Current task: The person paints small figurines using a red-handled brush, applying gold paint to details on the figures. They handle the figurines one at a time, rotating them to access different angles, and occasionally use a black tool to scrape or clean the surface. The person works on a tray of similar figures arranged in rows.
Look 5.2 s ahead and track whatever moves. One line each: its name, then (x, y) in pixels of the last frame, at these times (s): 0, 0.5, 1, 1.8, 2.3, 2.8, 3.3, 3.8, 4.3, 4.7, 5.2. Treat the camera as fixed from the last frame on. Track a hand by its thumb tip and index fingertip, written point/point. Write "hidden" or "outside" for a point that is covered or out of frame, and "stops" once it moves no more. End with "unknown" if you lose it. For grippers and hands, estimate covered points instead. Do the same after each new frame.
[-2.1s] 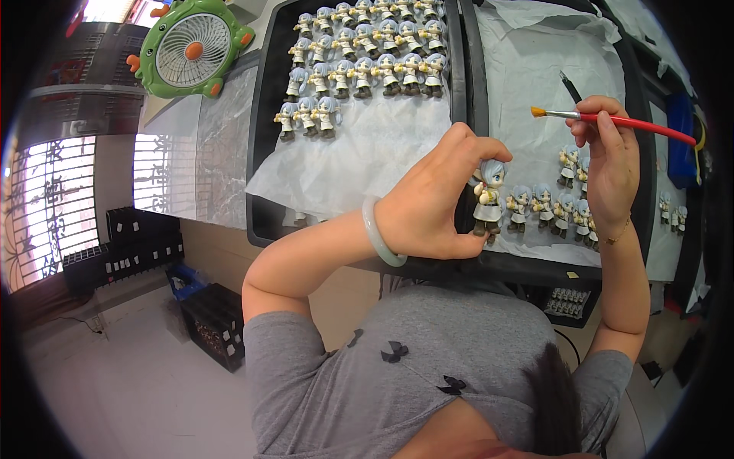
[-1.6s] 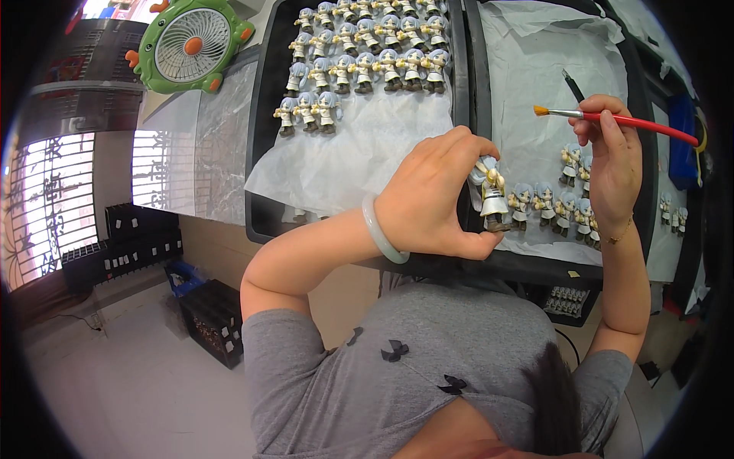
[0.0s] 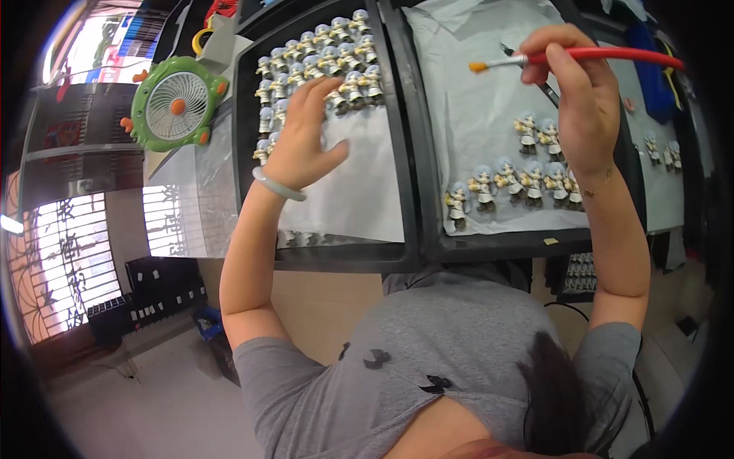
red-handled paintbrush: (579, 54) (583, 34) (562, 61) (549, 66) (545, 67) (543, 69) (507, 147) (545, 71) (573, 60) (604, 37) (587, 40)
blue-haired figurine: (526, 132) (520, 129) (405, 161) (425, 172) (424, 179) (424, 180) (427, 176) (331, 129) stops
blue-haired figurine: (550, 138) (550, 138) (550, 138) (550, 138) (550, 138) (550, 138) (550, 138) (550, 138) (550, 138) (558, 143) (499, 104)
left hand: (344, 139)/(347, 88) (519, 117)/(521, 100) (391, 216)/(417, 102) (414, 204)/(411, 131) (416, 204)/(419, 137) (426, 210)/(420, 143) (437, 209)/(416, 147) (338, 142)/(324, 102) (329, 149)/(330, 110) (540, 136)/(545, 119) (504, 99)/(507, 82)
right hand: (555, 52)/(527, 52) (563, 31)/(536, 29) (547, 59)/(520, 64) (536, 64)/(513, 73) (536, 67)/(512, 77) (535, 66)/(510, 77) (485, 150)/(469, 152) (530, 71)/(510, 86) (567, 53)/(541, 56) (582, 26)/(559, 23) (562, 34)/(541, 34)

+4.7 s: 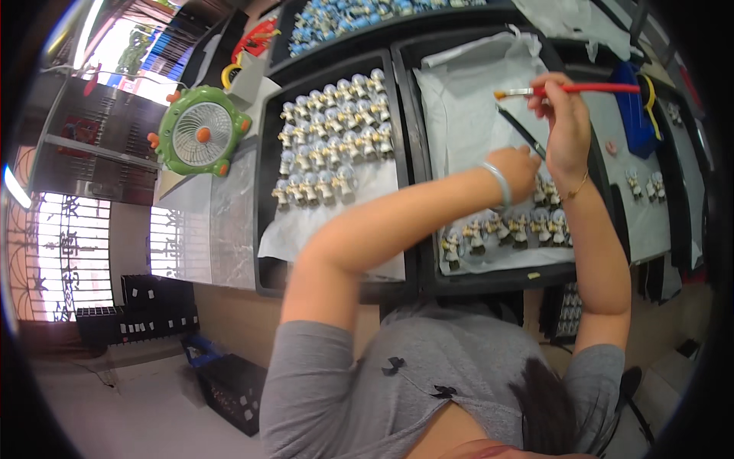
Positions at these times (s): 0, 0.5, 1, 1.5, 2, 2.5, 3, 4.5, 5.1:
red-handled paintbrush: (568, 88) (552, 96) (528, 108) (527, 114) (523, 116) (520, 116) (519, 117) (498, 187) (481, 146)
blue-haired figurine: (538, 189) (482, 161) (402, 193) (385, 197) (386, 194) (390, 196) (401, 208) stops
left hand: (521, 185)/(526, 169) (486, 156)/(489, 140) (406, 225)/(414, 161) (399, 242)/(388, 148) (398, 239)/(390, 156) (399, 242)/(394, 153) (414, 240)/(406, 172) (410, 246)/(404, 193) (403, 239)/(401, 181)
right hand: (548, 83)/(529, 84) (530, 95)/(512, 98) (506, 113)/(491, 121) (509, 117)/(493, 124) (501, 120)/(489, 130) (500, 121)/(486, 130) (502, 119)/(488, 129) (467, 189)/(467, 192) (480, 160)/(492, 164)

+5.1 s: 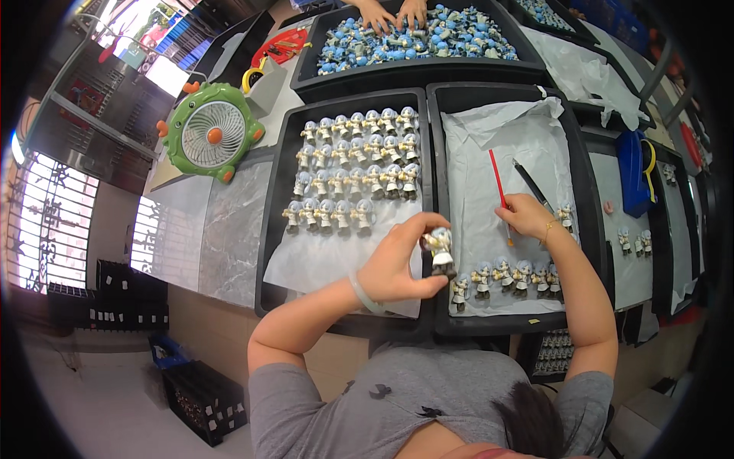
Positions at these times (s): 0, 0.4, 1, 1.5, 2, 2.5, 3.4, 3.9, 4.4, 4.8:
red-handled paintbrush: (501, 197) (532, 165) (559, 157) (592, 146) (577, 155) (557, 181) (549, 183) stops
blue-haired figurine: (440, 251) (380, 197) (383, 213) stops
blue-haired figurine: hidden (556, 246) (556, 246) (533, 237) (502, 225) (417, 251) (427, 259) (432, 265) (437, 269) (437, 269)
left hand: (436, 276)/(441, 222) (383, 218)/(385, 177) (373, 230)/(388, 197) (555, 245)/(554, 226) (496, 220)/(503, 201) (411, 291)/(431, 207) (424, 300)/(442, 216) (429, 281)/(442, 240) (433, 295)/(445, 235) (438, 294)/(445, 237)
right hand: (499, 210)/(508, 215) (517, 178)/(519, 185) (543, 163)/(539, 169) (597, 140)/(588, 145) (566, 155)/(556, 162) (541, 182)/(531, 195) (536, 184)/(526, 196) stops

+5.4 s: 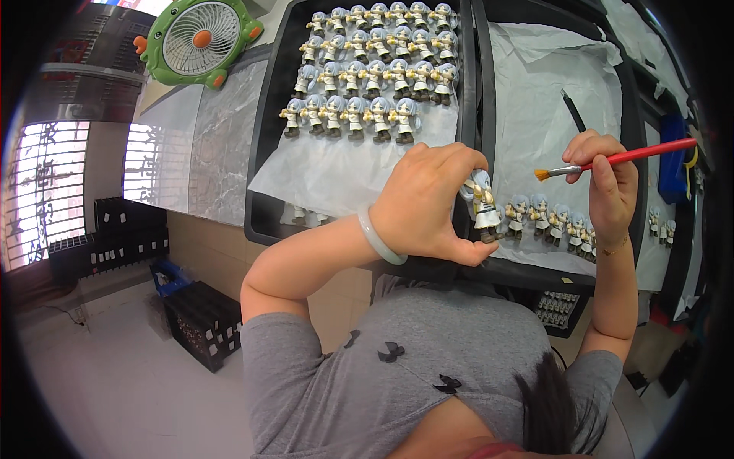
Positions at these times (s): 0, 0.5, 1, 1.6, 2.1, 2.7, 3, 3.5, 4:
red-handled paintbrush: (616, 158) (613, 186) (538, 125) stops
black utility knife: (576, 116) (576, 116) (576, 116) (581, 117) (546, 185) (535, 185) (536, 180) (521, 201) (500, 213)
blue-haired figurine: (484, 205) (486, 200) (466, 190) (475, 186) (480, 197) (457, 159) (456, 159) (476, 192) (479, 204)
left hand: (477, 239)/(483, 172) (475, 230)/(484, 163) (469, 229)/(465, 159) (490, 229)/(489, 152) (499, 236)/(478, 186) (481, 180)/(469, 127) (481, 184)/(468, 117) (488, 247)/(493, 148) (493, 254)/(493, 160)
right hand: (598, 158)/(577, 159) (590, 192)/(572, 188) (549, 125)/(554, 130) (586, 111)/(574, 86) (531, 193)/(530, 160) (538, 198)/(518, 119) (540, 200)/(518, 122) (520, 208)/(519, 186) (494, 225)/(519, 217)

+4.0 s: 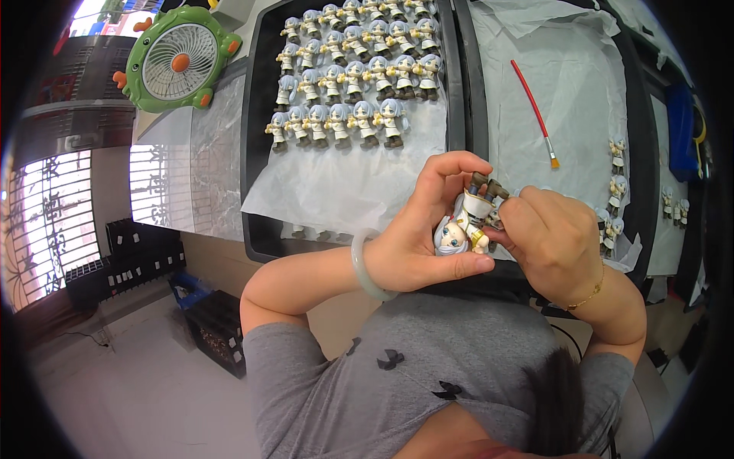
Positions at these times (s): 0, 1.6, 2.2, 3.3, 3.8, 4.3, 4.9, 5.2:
left hand: (487, 271)/(482, 165) (491, 262)/(475, 156) (492, 266)/(472, 154) (483, 269)/(474, 159) (483, 266)/(473, 158) (482, 265)/(473, 158) (481, 265)/(473, 159) (484, 258)/(472, 153)
right hand: (489, 235)/(516, 225) (477, 247)/(504, 219) (476, 246)/(501, 219) (478, 251)/(501, 222) (477, 247)/(503, 220) (477, 246)/(502, 222) (478, 248)/(501, 223) (491, 234)/(507, 209)

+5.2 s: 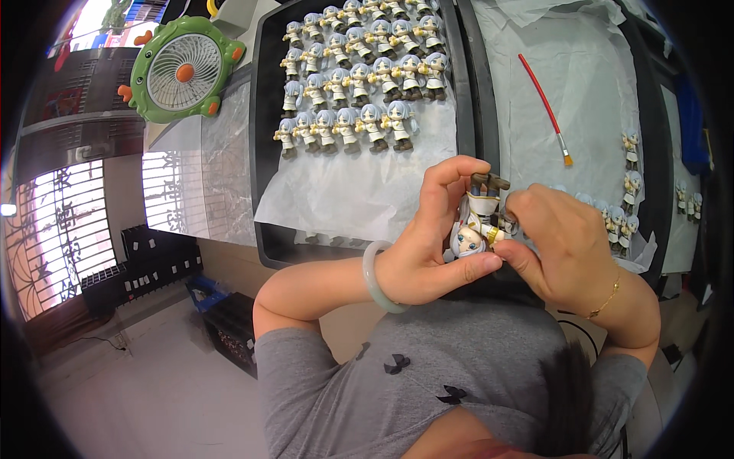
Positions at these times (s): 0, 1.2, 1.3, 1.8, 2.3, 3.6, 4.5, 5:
black utility knife: (507, 217) (499, 225) stops
right hand: (501, 241)/(518, 215) (486, 254)/(514, 227) stops

